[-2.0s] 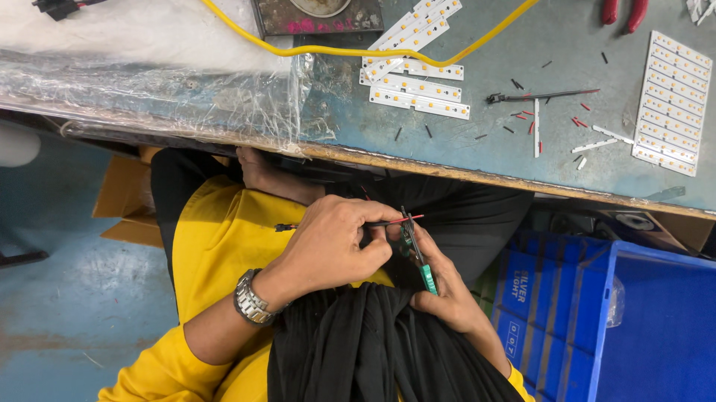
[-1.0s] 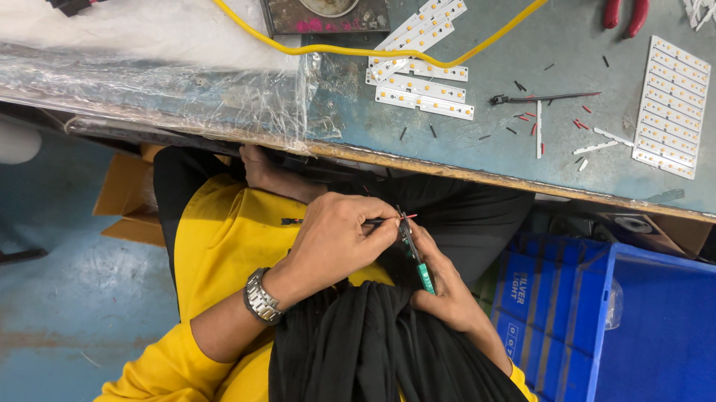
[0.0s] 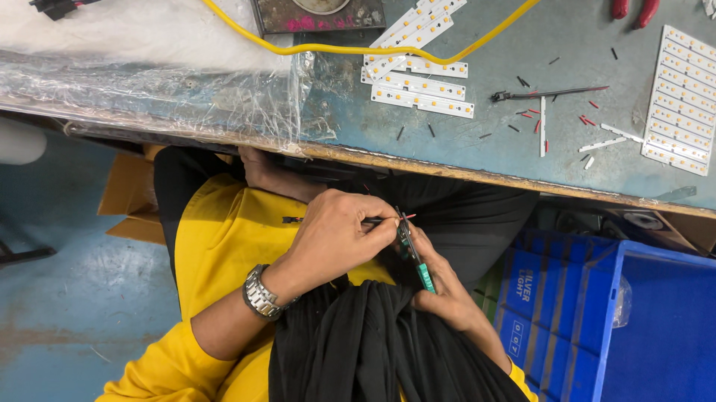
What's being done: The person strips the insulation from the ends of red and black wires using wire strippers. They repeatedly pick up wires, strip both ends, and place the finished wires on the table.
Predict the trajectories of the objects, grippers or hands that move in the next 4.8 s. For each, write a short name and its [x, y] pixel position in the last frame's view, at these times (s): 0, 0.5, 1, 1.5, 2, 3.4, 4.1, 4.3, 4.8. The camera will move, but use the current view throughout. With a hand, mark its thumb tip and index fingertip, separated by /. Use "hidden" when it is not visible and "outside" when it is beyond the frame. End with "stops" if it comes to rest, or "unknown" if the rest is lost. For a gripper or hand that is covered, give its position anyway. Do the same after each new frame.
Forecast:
black connector cable with red and black ends: [356, 220] [358, 222] [367, 219] hidden hidden outside hidden hidden hidden
black connector cable with red and black ends: [548, 94] [548, 94] [548, 94] [548, 94] [548, 94] [374, 219] [355, 226] stops
left hand: [393, 223]/[395, 220] [393, 227]/[396, 224] [384, 222]/[406, 215] outside outside [408, 213]/[411, 214] [396, 235]/[401, 226] [382, 240]/[395, 228] [397, 225]/[398, 219]
right hand: [421, 305]/[399, 223] [420, 305]/[398, 231] [433, 306]/[403, 222] [428, 292]/[402, 215] [427, 302]/[401, 219] [414, 306]/[401, 226] stops

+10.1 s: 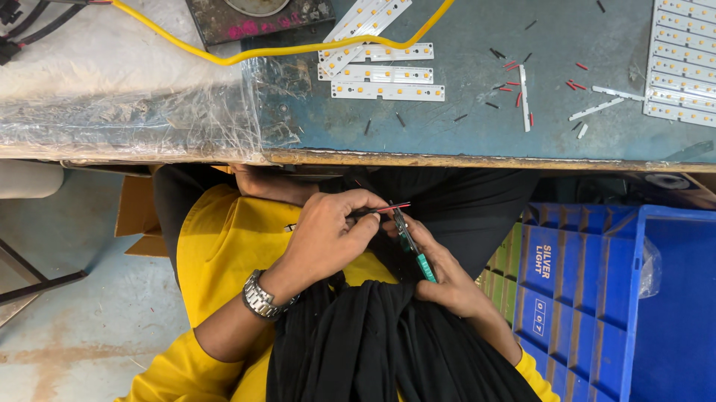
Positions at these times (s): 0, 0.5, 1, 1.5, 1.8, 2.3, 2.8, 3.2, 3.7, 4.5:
left hand: [372, 215]/[384, 207] [381, 215]/[390, 209] [380, 215]/[387, 212] [380, 223]/[390, 211] [372, 236]/[385, 211] [383, 218]/[389, 212] [384, 218]/[388, 210] [384, 215]/[387, 211] [383, 217]/[386, 213] [384, 216]/[382, 226]

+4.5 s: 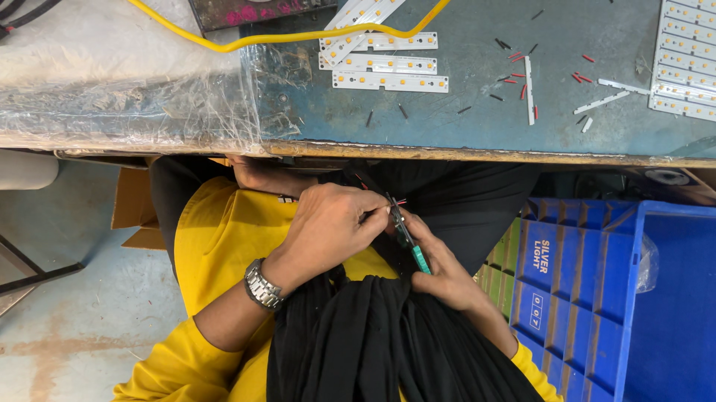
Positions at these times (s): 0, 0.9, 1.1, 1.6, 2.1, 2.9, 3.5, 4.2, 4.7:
green-handled wire strippers: [407, 236] [407, 237] [406, 238] [408, 240] [407, 241] [453, 213] [389, 149] hidden hidden
black connector cable with red and black ends: [347, 209] [342, 206] [343, 206] [342, 204] [342, 205] [324, 212] hidden hidden hidden
left hand: [384, 210]/[383, 219] [384, 215]/[379, 219] [384, 213]/[381, 219] [385, 215]/[380, 216] [385, 215]/[385, 212] [351, 205]/[358, 191] [346, 149]/[345, 140] [363, 142]/[361, 122] [364, 139]/[362, 122]
right hand: [416, 284]/[392, 210] [414, 283]/[388, 212] [417, 285]/[393, 211] [416, 282]/[390, 216] [421, 290]/[390, 219] [437, 275]/[422, 186] [357, 103]/[362, 90] [200, 114]/[220, 135] [197, 117]/[221, 135]

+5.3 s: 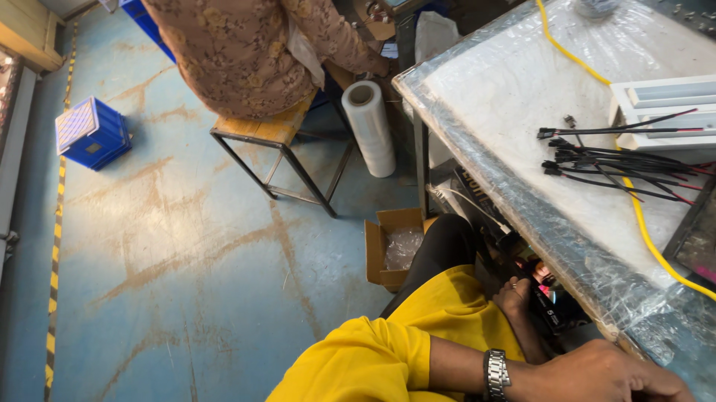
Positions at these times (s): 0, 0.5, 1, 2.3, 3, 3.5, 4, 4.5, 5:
black connector cable with red and black ends: hidden [601, 394] [596, 392] outside outside outside outside outside outside
left hand: outside/[679, 400] outside outside outside outside outside stops
right hand: [521, 254]/[519, 265] outside outside outside outside outside outside outside outside

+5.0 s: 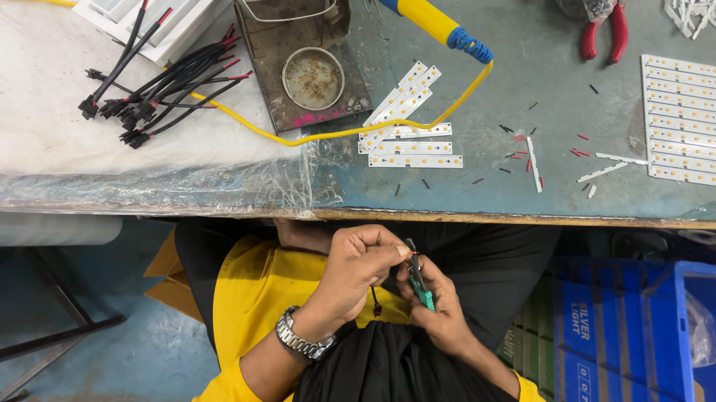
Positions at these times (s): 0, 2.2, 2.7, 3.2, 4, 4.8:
green-handled wire strippers: [417, 278] [402, 298] [380, 303] [390, 299] [419, 278] [440, 275]
black connector cable with red and black ends: [126, 59] [126, 59] [126, 59] [126, 59] [107, 48] [359, 257]
black connector cable with red and black ends: [376, 274] [492, 149] stops
right hand: [414, 311]/[404, 279] [406, 336]/[378, 282] [388, 342]/[353, 292] [395, 338]/[365, 287] [425, 322]/[399, 268] [430, 322]/[414, 263]

